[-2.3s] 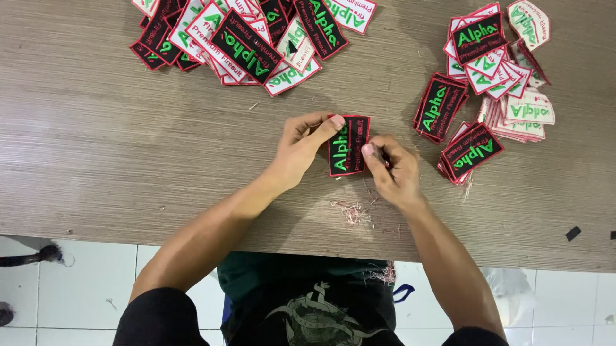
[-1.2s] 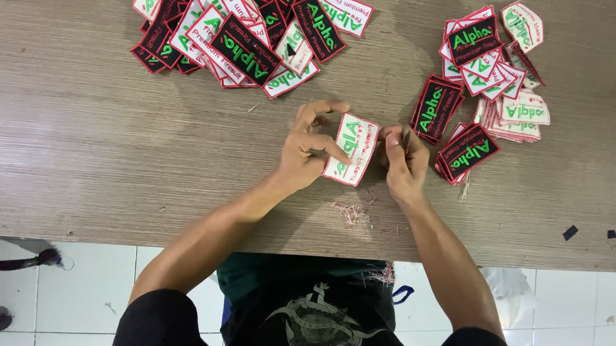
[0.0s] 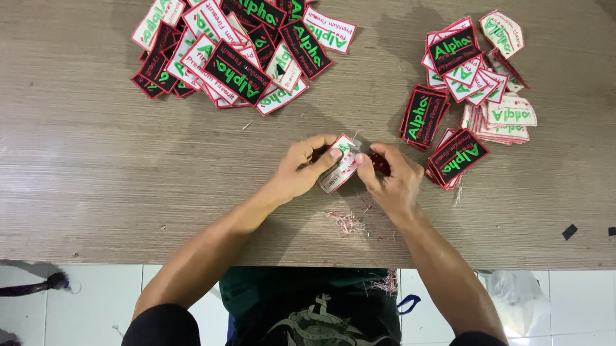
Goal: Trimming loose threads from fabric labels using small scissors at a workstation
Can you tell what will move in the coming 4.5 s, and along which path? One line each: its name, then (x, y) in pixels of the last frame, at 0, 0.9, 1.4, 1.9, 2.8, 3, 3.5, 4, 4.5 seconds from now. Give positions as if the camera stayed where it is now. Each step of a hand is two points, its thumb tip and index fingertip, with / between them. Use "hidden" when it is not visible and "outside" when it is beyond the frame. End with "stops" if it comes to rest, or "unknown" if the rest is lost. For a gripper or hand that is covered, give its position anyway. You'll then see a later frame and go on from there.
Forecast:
small thread snips: (372, 157) (381, 155) (399, 149) (359, 150) (359, 164) (362, 171) stops
black Alpha label: (340, 163) (341, 167) (339, 153) (337, 144) stops
left hand: (340, 151)/(345, 146) (342, 152)/(343, 147) (329, 141)/(330, 124) (334, 148)/(333, 122) (327, 144)/(323, 115) (326, 141)/(319, 114) (329, 142)/(324, 114) stops
right hand: (360, 154)/(373, 149) (366, 151)/(371, 147) (395, 148)/(387, 140) (354, 155)/(365, 141) (353, 164)/(362, 157) (355, 171)/(365, 164) stops

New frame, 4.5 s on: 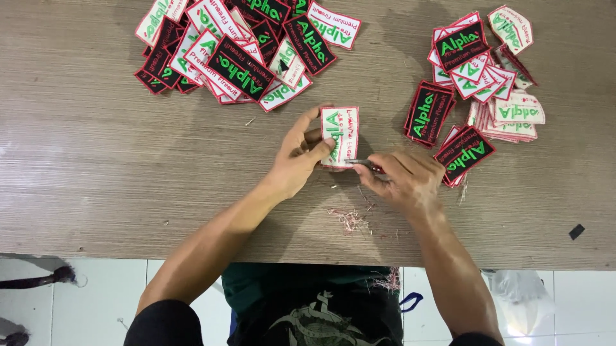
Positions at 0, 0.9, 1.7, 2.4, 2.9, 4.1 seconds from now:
small thread snips: (366, 165) (387, 146) (394, 146) (375, 152) (378, 154) (373, 158)
black Alpha label: (340, 137) (347, 148) (347, 150) (339, 149) stops
left hand: (335, 140)/(330, 106) (344, 150)/(345, 132) (349, 150)/(344, 138) (338, 150)/(330, 146) (345, 153)/(335, 141) (350, 144)/(348, 142)
right hand: (360, 164)/(370, 160) (379, 140)/(376, 142) (385, 145)/(378, 145) (369, 154)/(382, 147) (369, 154)/(382, 150) (366, 152)/(379, 152)

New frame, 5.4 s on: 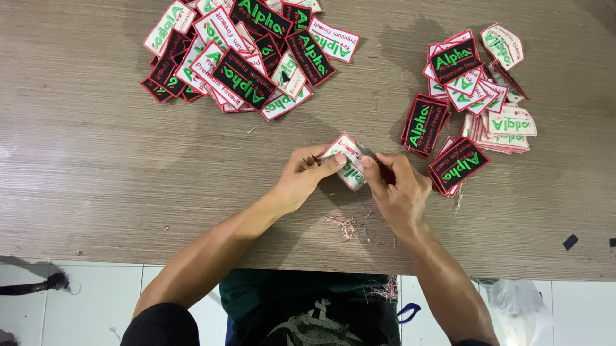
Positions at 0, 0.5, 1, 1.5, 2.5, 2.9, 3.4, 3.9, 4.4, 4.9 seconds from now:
small thread snips: (377, 164) (420, 150) (406, 153) (403, 152) (479, 130) (405, 119) (456, 126) (459, 132) (432, 133) (403, 142)
black Alpha label: (347, 161) (353, 173) (363, 163) (361, 173) (255, 60) stops
black Alpha label: (424, 125) (424, 125) (424, 125) (424, 125) (424, 125) (390, 139) (430, 123) (435, 120) (399, 133) (365, 160)
stack of black Alpha labels: (425, 126) (425, 126) (425, 126) (425, 126) (425, 126) (390, 143) (403, 184) (412, 150) (419, 143) (426, 137)
clump of thread scraps: (346, 228) (346, 228) (346, 228) (346, 228) (346, 228) (346, 228) (346, 228) (346, 228) (356, 234) (345, 256)
left hand: (353, 154)/(354, 155) (351, 169)/(353, 165) (336, 151)/(348, 150) (353, 183)/(349, 183) (364, 191)/(348, 136) (360, 162)/(370, 152) (405, 170)/(411, 133) (400, 177)/(396, 157) (366, 260)/(377, 212) (375, 160)/(353, 105)
right hand: (370, 158)/(380, 160) (401, 139)/(391, 147) (377, 152)/(380, 160) (366, 154)/(373, 139) (469, 114)/(463, 114) (386, 129)/(406, 105) (455, 111)/(449, 120) (455, 112)/(458, 116) (420, 118)/(424, 115) (383, 134)/(384, 130)

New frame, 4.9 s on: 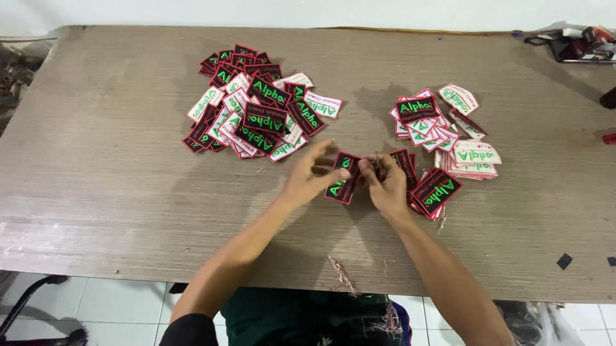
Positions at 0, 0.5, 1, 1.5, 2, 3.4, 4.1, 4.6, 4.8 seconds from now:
small thread snips: (377, 168) (380, 167) (352, 158) (354, 163) (352, 162) (372, 169) (359, 165) (350, 163) (352, 163)
black Alpha label: (343, 178) (343, 174) (331, 168) (332, 168) (331, 172) stops
left hand: (350, 177)/(333, 140) (338, 161)/(336, 158) (327, 156)/(327, 152) (327, 154)/(328, 153) (331, 158)/(331, 157) (337, 158)/(332, 156) stops
right hand: (361, 162)/(362, 160) (368, 158)/(369, 159) (348, 158)/(352, 151) (346, 161)/(357, 161) (343, 159)/(357, 160) (353, 162)/(357, 167) (352, 164)/(363, 157) (343, 163)/(355, 160) (344, 161)/(355, 160)

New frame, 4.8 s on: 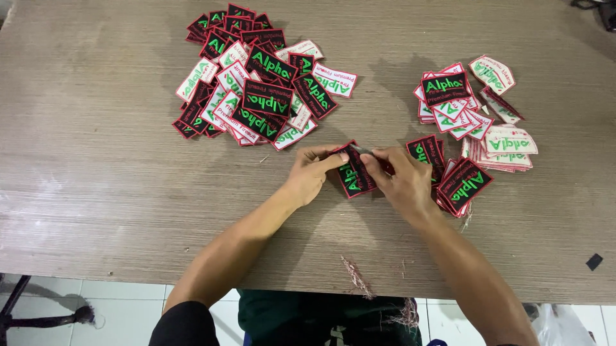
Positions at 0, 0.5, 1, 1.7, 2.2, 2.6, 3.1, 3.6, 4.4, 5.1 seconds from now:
small thread snips: (373, 158) (385, 150) (371, 156) (367, 157) (369, 154) (369, 153) (369, 153) (377, 155) (376, 158) (386, 155)
black Alpha label: (353, 170) (363, 159) (361, 157) (370, 152) (364, 151) (364, 152) (363, 152) (363, 160) (362, 160) (361, 166)
right hand: (364, 156)/(377, 154) (383, 154)/(391, 145) (366, 158)/(379, 153) (362, 160)/(376, 155) (366, 157)/(379, 153) (366, 158)/(380, 154) (366, 157)/(380, 154) (372, 158)/(384, 155) (369, 158)/(383, 154) (380, 152)/(385, 152)

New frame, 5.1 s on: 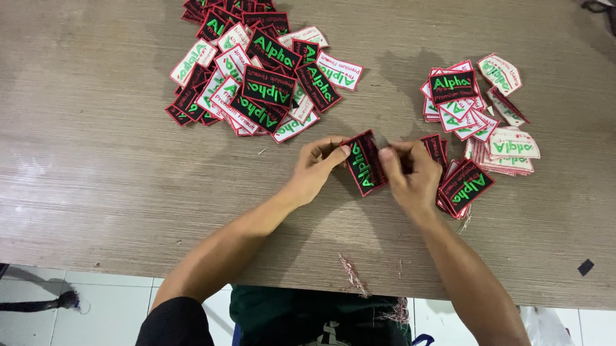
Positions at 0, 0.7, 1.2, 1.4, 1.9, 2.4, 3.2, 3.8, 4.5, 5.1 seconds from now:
small thread snips: (391, 152) (382, 155) (391, 150) (397, 145) (402, 144) (427, 142) (399, 147) (380, 155) (378, 157) (387, 162)
black Alpha label: (365, 162) (365, 157) (365, 151) (372, 141) (377, 138) (397, 125) (372, 138) (369, 131) (366, 131) (363, 153)
left hand: (349, 147)/(354, 144) (353, 150)/(357, 144) (345, 135)/(350, 128) (346, 139)/(354, 137) (358, 156)/(359, 136) (353, 148)/(367, 164) (362, 160)/(359, 144) (358, 151)/(358, 145) (359, 152)/(360, 143) (360, 152)/(357, 139)
right hand: (385, 149)/(390, 149) (373, 152)/(381, 153) (383, 149)/(384, 155) (386, 145)/(385, 155) (387, 142)/(388, 155) (412, 133)/(410, 148) (384, 145)/(383, 159) (375, 156)/(389, 150) (367, 157)/(386, 154) (368, 157)/(375, 166)

